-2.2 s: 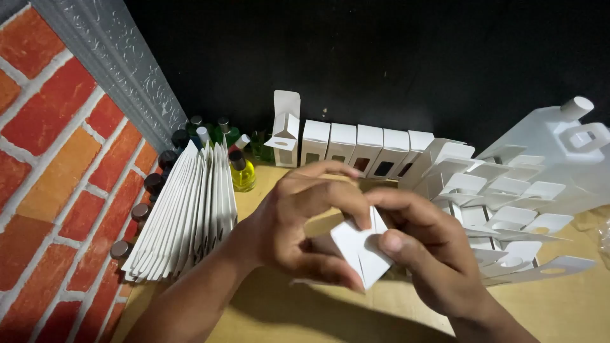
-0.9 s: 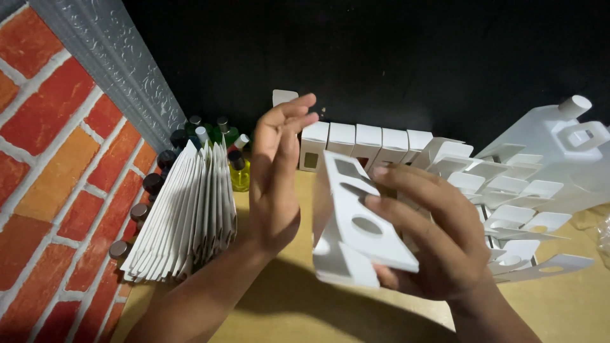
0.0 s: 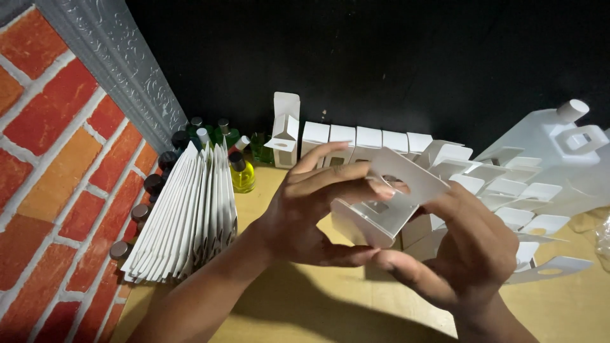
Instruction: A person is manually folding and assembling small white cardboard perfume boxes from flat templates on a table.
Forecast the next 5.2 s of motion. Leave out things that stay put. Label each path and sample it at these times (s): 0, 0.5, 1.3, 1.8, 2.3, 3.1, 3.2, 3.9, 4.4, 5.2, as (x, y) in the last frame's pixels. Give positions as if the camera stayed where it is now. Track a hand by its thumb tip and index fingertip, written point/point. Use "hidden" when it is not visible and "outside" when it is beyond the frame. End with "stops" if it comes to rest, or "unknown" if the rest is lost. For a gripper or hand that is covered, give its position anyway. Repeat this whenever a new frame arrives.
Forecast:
white cardboard perfume box with window: (381, 202) (383, 221) (373, 204) (355, 213) (362, 217) (357, 209) (354, 207) (358, 208) (360, 208) (363, 210)
left hand: (381, 253)/(382, 193) (354, 257)/(372, 199) (359, 269)/(351, 186) (327, 267)/(348, 191) (334, 276)/(356, 198) (335, 251)/(347, 186) (335, 256)/(347, 185) (340, 254)/(347, 187) (339, 257)/(349, 190) (343, 261)/(353, 195)
right hand: (375, 256)/(413, 206) (419, 245)/(468, 202) (388, 235)/(399, 206) (376, 251)/(404, 208) (368, 239)/(394, 216) (373, 237)/(382, 228) (370, 235)/(382, 224) (343, 248)/(365, 214) (343, 247)/(358, 213) (346, 256)/(356, 221)

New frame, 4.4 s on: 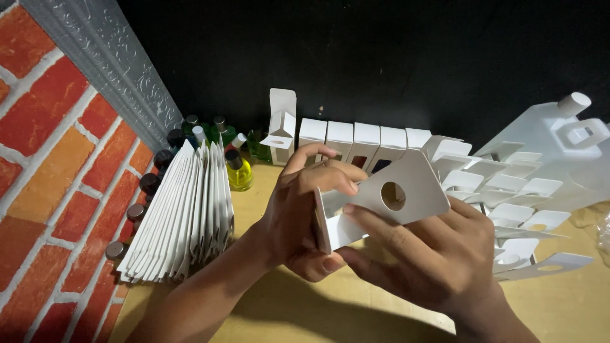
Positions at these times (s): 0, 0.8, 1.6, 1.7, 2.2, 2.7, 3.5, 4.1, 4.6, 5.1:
white cardboard perfume box with window: (357, 208) (361, 209) (361, 211) (359, 211) (355, 204) (355, 205) (352, 198) (373, 224) (384, 211) (384, 216)
left hand: (336, 258)/(346, 189) (340, 263)/(351, 195) (344, 257)/(354, 181) (343, 255)/(354, 182) (340, 253)/(351, 176) (341, 250)/(352, 182) (323, 237)/(330, 157) (367, 258)/(361, 156) (363, 232)/(378, 159) (362, 234)/(378, 158)
right hand: (342, 247)/(356, 212) (345, 256)/(354, 220) (339, 260)/(365, 190) (337, 255)/(359, 201) (336, 246)/(343, 208) (335, 250)/(343, 212) (347, 257)/(386, 213) (394, 219)/(410, 231) (406, 232)/(409, 185) (423, 216)/(414, 187)

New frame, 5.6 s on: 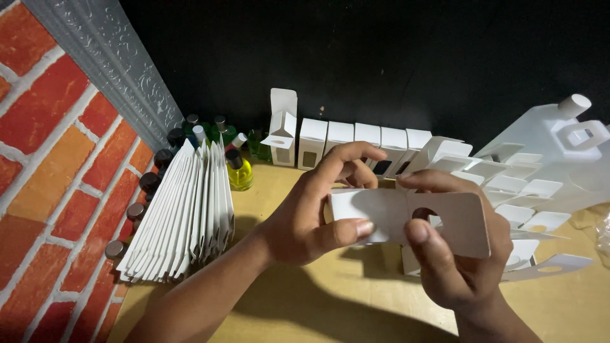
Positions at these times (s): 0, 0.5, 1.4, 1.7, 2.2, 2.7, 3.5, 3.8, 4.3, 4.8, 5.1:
white cardboard perfume box with window: (386, 217) (386, 213) (373, 221) (364, 216) (362, 219) (352, 222) (388, 217) (388, 209) (376, 183) (390, 182) (389, 189)
left hand: (362, 228)/(382, 159) (364, 224)/(381, 158) (374, 270)/(375, 161) (355, 278)/(380, 155) (355, 286)/(385, 157) (351, 289)/(383, 149) (370, 262)/(380, 155) (366, 229)/(364, 153) (363, 221)/(370, 144) (395, 213)/(382, 148) (393, 216)/(374, 159)
right hand: (418, 225)/(414, 187) (405, 227)/(411, 173) (382, 256)/(407, 179) (375, 245)/(394, 177) (374, 253)/(378, 183) (348, 255)/(348, 185) (398, 251)/(428, 196) (399, 259)/(441, 196) (408, 212)/(437, 199) (415, 198)/(437, 195) (422, 242)/(443, 240)

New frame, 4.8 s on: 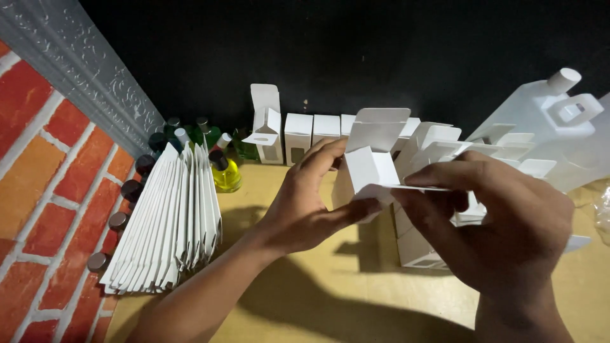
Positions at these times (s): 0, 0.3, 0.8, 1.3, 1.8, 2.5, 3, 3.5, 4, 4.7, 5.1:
white cardboard perfume box with window: (370, 173) (375, 182) (371, 190) (370, 191) (378, 185) (385, 182) (354, 177) (308, 182) (311, 192) (315, 180) (245, 175)
left hand: (375, 205)/(363, 138) (380, 208)/(358, 150) (370, 212)/(354, 173) (373, 216)/(350, 181) (373, 209)/(352, 175) (379, 209)/(364, 172) (343, 203)/(338, 171) (310, 203)/(303, 175) (310, 214)/(310, 179) (308, 215)/(292, 206) (326, 240)/(312, 230)
right hand: (395, 188)/(418, 184) (402, 235)/(423, 231) (277, 340)/(304, 333) (306, 340)/(330, 341) outside (277, 335)/(268, 332) outside (318, 251)/(340, 237) (325, 220)/(333, 184) (321, 209)/(320, 198) (270, 194)/(272, 183)

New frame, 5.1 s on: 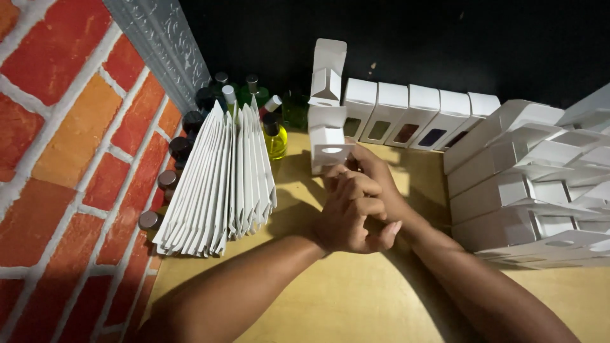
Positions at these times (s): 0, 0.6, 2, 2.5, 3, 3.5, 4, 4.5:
white cardboard perfume box with window: (328, 145) (322, 138) (329, 151) (332, 143) (324, 139) (333, 127) (330, 122) (331, 116)
left hand: (396, 224)/(382, 212) (395, 218)/(384, 206) (377, 196)/(341, 173) (356, 162)/(292, 125) (347, 153)/(308, 129) (349, 149)/(310, 116) (341, 145)/(302, 118) (329, 153)/(301, 118)
right hand: (332, 169)/(335, 157) (322, 163)/(329, 160) (362, 153)/(353, 124) (373, 123)/(363, 109) (355, 102)/(348, 81) (364, 86)/(366, 65) (332, 128)/(346, 129) (331, 121)/(338, 127)

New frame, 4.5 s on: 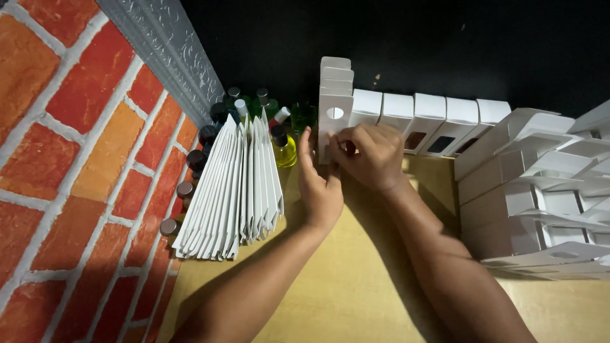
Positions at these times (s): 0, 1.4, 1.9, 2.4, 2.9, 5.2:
left hand: (335, 162)/(307, 130) (327, 156)/(310, 129) (329, 155)/(311, 128) (334, 161)/(303, 132) (297, 168)/(311, 134) (333, 177)/(319, 134)
right hand: (334, 133)/(341, 139) (336, 144)/(346, 152) (338, 149)/(349, 159) (341, 150)/(349, 167) (277, 182)/(291, 178) (296, 184)/(305, 187)

